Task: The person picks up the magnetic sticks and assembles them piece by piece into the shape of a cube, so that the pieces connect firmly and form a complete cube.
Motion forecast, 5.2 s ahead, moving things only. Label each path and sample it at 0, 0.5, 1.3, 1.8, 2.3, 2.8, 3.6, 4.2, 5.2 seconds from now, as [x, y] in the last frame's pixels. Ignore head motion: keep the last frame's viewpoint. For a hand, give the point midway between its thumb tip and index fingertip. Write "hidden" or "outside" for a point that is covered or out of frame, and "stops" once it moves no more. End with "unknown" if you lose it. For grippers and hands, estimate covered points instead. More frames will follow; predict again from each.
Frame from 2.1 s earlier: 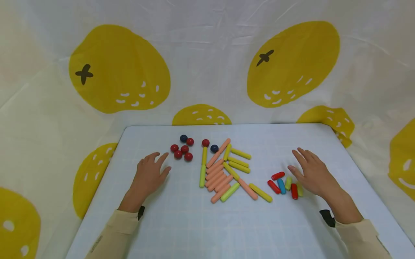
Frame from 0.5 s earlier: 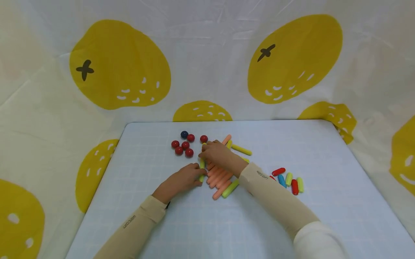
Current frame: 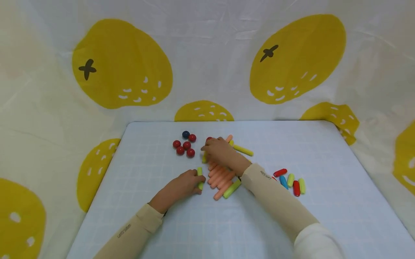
light green magnetic stick: [200, 178] [199, 179] [207, 176] [207, 189] [201, 207] [197, 210] [202, 228] [202, 234] [217, 228]
dark blue magnetic ball: hidden [214, 146] [206, 158] [207, 169] [202, 185] [195, 188] [200, 203] [201, 208] [198, 226]
light green magnetic stick: [232, 189] [232, 189] [232, 189] [232, 189] [232, 189] [234, 196] [215, 203] [218, 206] [202, 202]
left hand: [202, 190] [201, 192] [209, 192] [205, 180] [204, 183] [199, 190] [207, 205] [209, 212] [204, 212]
right hand: [204, 154] [213, 147] [204, 162] [204, 173] [206, 187] [236, 198] [216, 206] [220, 191] [211, 164]

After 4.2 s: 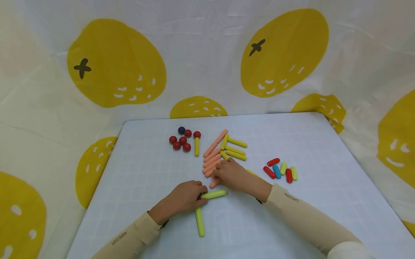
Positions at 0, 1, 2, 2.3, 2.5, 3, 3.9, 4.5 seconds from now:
light green magnetic stick: [200, 222] [214, 214] [217, 212] stops
dark blue magnetic ball: [198, 197] [196, 213] stops
light green magnetic stick: [214, 194] [199, 192] [195, 195] [196, 196] stops
red magnetic ball: [187, 147] [187, 147] [195, 166] [199, 178] stops
left hand: [206, 201] [202, 202] [196, 197] [197, 198] [198, 197] [196, 183] [199, 182] [200, 182]
right hand: [216, 181] [206, 156] [193, 170] [196, 182] [193, 182] [197, 180] [195, 144] [196, 147]

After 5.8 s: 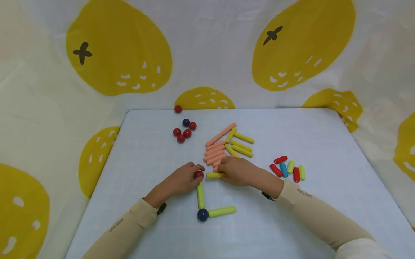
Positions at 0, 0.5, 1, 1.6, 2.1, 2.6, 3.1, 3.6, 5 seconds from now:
light green magnetic stick: [222, 212] [222, 212] [226, 218] [227, 224] [219, 225] [219, 225] [219, 225] [219, 225] [222, 223]
dark blue magnetic ball: [203, 214] [203, 214] [207, 222] [206, 229] [198, 229] [198, 229] [198, 229] [198, 229] [204, 232]
light green magnetic stick: [200, 195] [200, 195] [204, 202] [203, 208] [197, 208] [197, 208] [197, 208] [197, 208] [195, 213]
yellow magnetic stick: [217, 175] [216, 176] [217, 179] [215, 186] [215, 188] [213, 186] [211, 184] [214, 180] [206, 189]
red magnetic ball: [187, 133] [187, 133] [187, 133] [187, 133] [187, 133] [186, 134] [197, 137] [230, 167] [220, 179]
left hand: [202, 177] [205, 179] [210, 184] [211, 190] [207, 193] [205, 193] [203, 191] [205, 186] [198, 193]
right hand: [220, 180] [219, 180] [220, 181] [218, 182] [195, 145] [184, 134] [195, 140] [228, 171] [228, 223]

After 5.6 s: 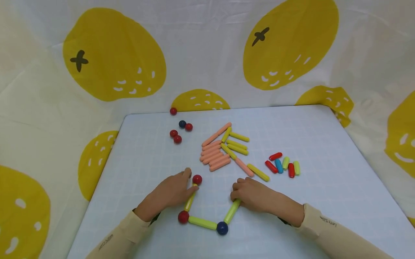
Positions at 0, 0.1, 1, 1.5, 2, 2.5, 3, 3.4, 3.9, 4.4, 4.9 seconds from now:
yellow magnetic stick: [191, 199] [190, 199] [178, 204] stops
red magnetic ball: [184, 217] [178, 223] stops
yellow magnetic stick: [258, 172] [258, 172] [249, 163] [204, 180] [204, 182] [201, 182] stops
red magnetic ball: [178, 139] [178, 139] [178, 139] [178, 139] [178, 139] [178, 139] [178, 139] [178, 139] [177, 139] [192, 144] [218, 176]
left hand: [194, 188] [198, 180] [194, 183] [194, 184] [200, 187] [193, 187] stops
right hand: [236, 206] [235, 206] [255, 171] [211, 184] [210, 186] [198, 163] [184, 144] [180, 140] [178, 141] [192, 145] [217, 180]

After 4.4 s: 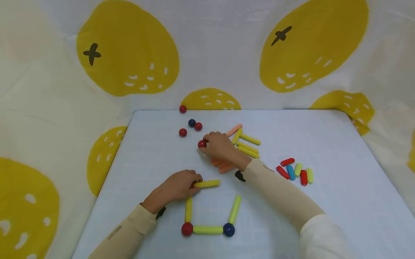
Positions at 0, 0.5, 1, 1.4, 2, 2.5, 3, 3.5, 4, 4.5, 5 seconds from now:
dark blue magnetic ball: [228, 229] [228, 229] [228, 229] [228, 229] [228, 232] [230, 227] [238, 219] stops
light green magnetic stick: [208, 229] [208, 229] [208, 229] [208, 229] [208, 229] [209, 230] [218, 225] stops
red magnetic ball: [187, 229] [187, 229] [187, 229] [187, 229] [187, 229] [189, 231] [198, 230] stops
yellow magnetic stick: [207, 184] [213, 185] [212, 189] [212, 190] [211, 191] [212, 192] [213, 189] stops
red magnetic ball: [202, 145] [228, 180] [225, 185] [225, 186] [225, 187] [224, 184] [226, 180] stops
short red magnetic stick: [283, 173] [283, 173] [283, 173] [283, 173] [283, 173] [283, 173] [283, 173] [281, 170] [267, 170] [206, 191] [200, 192]
right hand: [202, 146] [227, 183] [225, 188] [234, 208] [228, 210] [225, 205] [231, 198] [285, 174] [271, 177] [210, 196] [202, 195]

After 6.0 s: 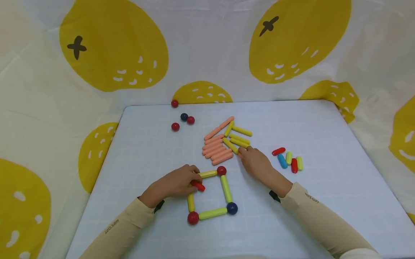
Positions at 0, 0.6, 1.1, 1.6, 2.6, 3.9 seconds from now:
pink magnetic stick: hidden [236, 162] [211, 191] [207, 192] [212, 179] [209, 189]
right hand: [241, 159] [234, 166] [207, 194] [207, 196] [210, 187] [208, 195]

